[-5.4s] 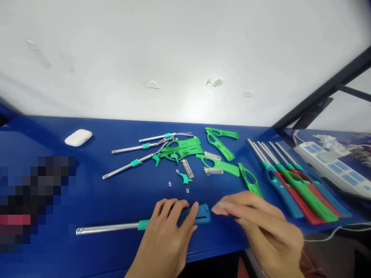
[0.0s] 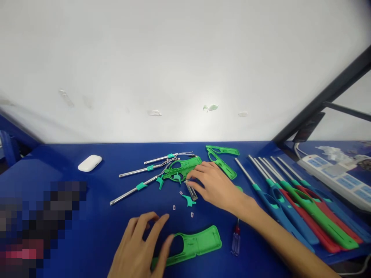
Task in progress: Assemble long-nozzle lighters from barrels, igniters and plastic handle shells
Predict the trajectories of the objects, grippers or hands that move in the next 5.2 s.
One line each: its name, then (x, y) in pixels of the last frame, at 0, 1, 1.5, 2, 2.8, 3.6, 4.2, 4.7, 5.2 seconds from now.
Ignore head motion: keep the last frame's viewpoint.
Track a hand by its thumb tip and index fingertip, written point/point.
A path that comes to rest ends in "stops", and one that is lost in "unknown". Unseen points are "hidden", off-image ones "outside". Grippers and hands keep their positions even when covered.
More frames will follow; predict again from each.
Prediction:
green handle shell half: (223, 165) (223, 165) (223, 165) (223, 165) (223, 165) (221, 159) (210, 198) (192, 265) (180, 264)
metal barrel with teal collar and wires: (169, 157) (169, 156) (169, 156) (181, 150) (183, 205) hidden hidden outside outside
left hand: (164, 229)/(166, 211) (127, 191)/(130, 182) unknown
right hand: (188, 184)/(188, 182) (197, 159)/(197, 154) (192, 158)/(192, 153) (202, 144)/(204, 145) (245, 179)/(237, 181) (223, 168)/(222, 160) unknown

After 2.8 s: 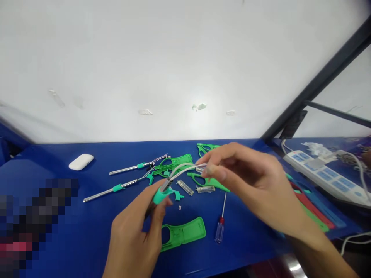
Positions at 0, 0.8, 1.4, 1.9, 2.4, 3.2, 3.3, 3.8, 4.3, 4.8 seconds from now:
green handle shell half: (201, 153) (209, 156) (197, 190) (175, 251) (160, 248) (163, 250) (164, 251) (168, 250) (169, 250) (174, 248)
metal barrel with teal collar and wires: (161, 194) hidden hidden (122, 270) (125, 268) (130, 264) (130, 266) (132, 255) (132, 252) (131, 250)
right hand: (210, 166)/(206, 169) (211, 164)/(211, 157) unknown

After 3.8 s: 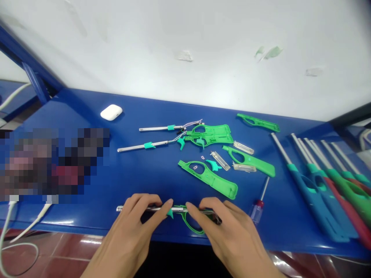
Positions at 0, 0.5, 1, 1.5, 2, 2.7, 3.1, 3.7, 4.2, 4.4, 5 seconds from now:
green handle shell half: (202, 215) (203, 215) (210, 215) (215, 216) (213, 215) (216, 214) (216, 214) (219, 214) stops
metal barrel with teal collar and wires: (167, 209) (167, 207) (166, 207) (168, 207) (166, 206) (168, 205) (166, 206) (177, 208) (176, 208) (176, 208) (168, 206)
teal plastic trigger: (213, 164) (213, 164) (213, 164) (213, 164) (213, 164) (213, 164) (213, 164) (213, 164) (216, 164) (217, 166) (200, 218)
left hand: (141, 217)/(173, 203) (159, 218)/(180, 205) (162, 215)/(181, 208) (169, 214)/(181, 210) (169, 212)/(183, 209) (173, 207)/(182, 209) (169, 167)/(171, 162) (190, 168)/(191, 172) (205, 162)/(209, 159) (206, 160)/(206, 163) (169, 219)/(190, 212)
right hand: (214, 214)/(189, 205) (211, 215)/(188, 204) (224, 233)/(208, 214) (218, 234)/(212, 226) (228, 231)/(211, 221) (231, 227)/(216, 222) (232, 224)/(217, 223) (232, 223)/(216, 221) (231, 225)/(216, 221) (232, 225)/(217, 222) (231, 223)/(225, 232)

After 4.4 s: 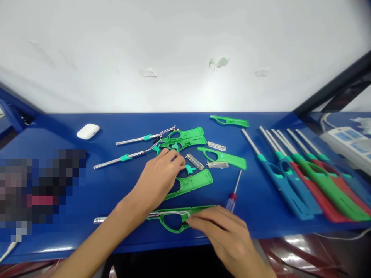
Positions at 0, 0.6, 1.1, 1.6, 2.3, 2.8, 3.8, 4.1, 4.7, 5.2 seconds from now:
metal barrel with teal collar and wires: (148, 216) (142, 215) (144, 211) (144, 210) (143, 207) stops
teal plastic trigger: (189, 168) (176, 222) (182, 222) (183, 223) (182, 219) stops
left hand: (180, 164)/(181, 167) (147, 228)/(167, 218) (154, 225)/(173, 215) (155, 226)/(173, 214) (156, 220)/(176, 211) (150, 222)/(173, 209) (159, 225)/(174, 214) (154, 219)/(173, 212) (151, 219)/(176, 213) (174, 223)/(177, 216)
right hand: (203, 223)/(188, 223) (203, 222)/(197, 232) (203, 226)/(197, 237) (209, 232)/(195, 243) (203, 234)/(190, 235) (203, 231)/(188, 228) (200, 238)/(187, 231) (198, 228)/(185, 229) (202, 231)/(190, 230) (205, 237)/(190, 228)

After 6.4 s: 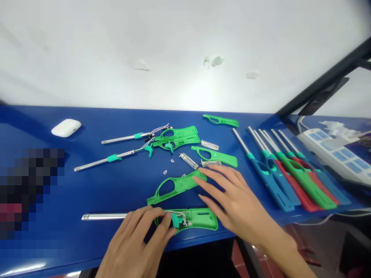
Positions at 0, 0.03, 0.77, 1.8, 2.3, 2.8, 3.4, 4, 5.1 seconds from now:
clear gas tank: (189, 161) (189, 161) (189, 161) (185, 161) (186, 197) (185, 203) (188, 214) (192, 218) (207, 210)
small white plastic clip: (165, 171) (165, 171) hidden (158, 166) (165, 193) (173, 205) (181, 220) (186, 224) hidden
left hand: (160, 241)/(173, 226) (161, 241)/(173, 226) (163, 168)/(165, 168) (155, 168)/(160, 169) (162, 190)/(164, 188) (163, 199)/(145, 221) (164, 214)/(143, 253) (168, 213)/(155, 252) (188, 224)/(189, 215)
right hand: (204, 195)/(194, 180) (202, 194)/(192, 178) (199, 174)/(192, 170) (187, 161)/(191, 161) (192, 199)/(185, 193) (198, 203)/(178, 196) (203, 205)/(185, 204) (205, 209)/(190, 206) (215, 222)/(207, 208)

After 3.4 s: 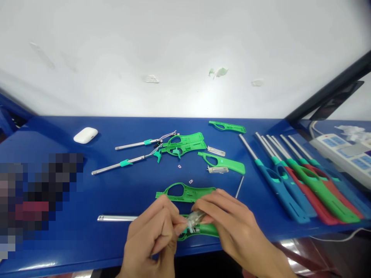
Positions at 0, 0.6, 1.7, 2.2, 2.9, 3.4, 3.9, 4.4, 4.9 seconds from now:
green handle shell half: (198, 231) (198, 231) (198, 231) (209, 214) (198, 218) stops
metal barrel with teal collar and wires: (133, 219) (133, 219) (133, 219) (137, 208) (140, 215) stops
clear gas tank: (196, 219) (200, 222) (215, 216) (213, 215) (205, 217) (205, 220) (205, 221) (204, 220) (208, 216)
small white plastic clip: (189, 224) (195, 228) hidden (203, 212) (195, 218) (194, 221) (195, 221) (195, 220) (198, 214)
left hand: (174, 217)/(155, 253) (177, 217)/(166, 253) (195, 230)/(196, 221) (183, 209)/(192, 205) (179, 216)/(192, 213) (178, 217)/(192, 216) (177, 218)/(193, 218) (175, 222)/(191, 218) (183, 220)/(195, 216)
right hand: (210, 211)/(193, 208) (213, 215)/(198, 211) (223, 229)/(215, 214) (221, 227)/(215, 209) (217, 216)/(212, 225) (214, 210)/(223, 237) (213, 211)/(222, 236) (211, 210)/(212, 227) (210, 218)/(205, 213)

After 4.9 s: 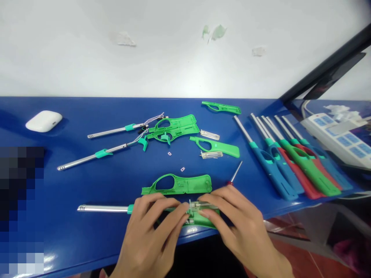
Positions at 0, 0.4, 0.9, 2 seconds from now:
left hand: (174, 212)/(188, 207) (176, 217)/(187, 208) (178, 220)/(188, 211) (179, 221)/(190, 215)
right hand: (204, 207)/(198, 203) (207, 213)/(199, 199) (214, 217)/(197, 198) (205, 192)/(196, 173)

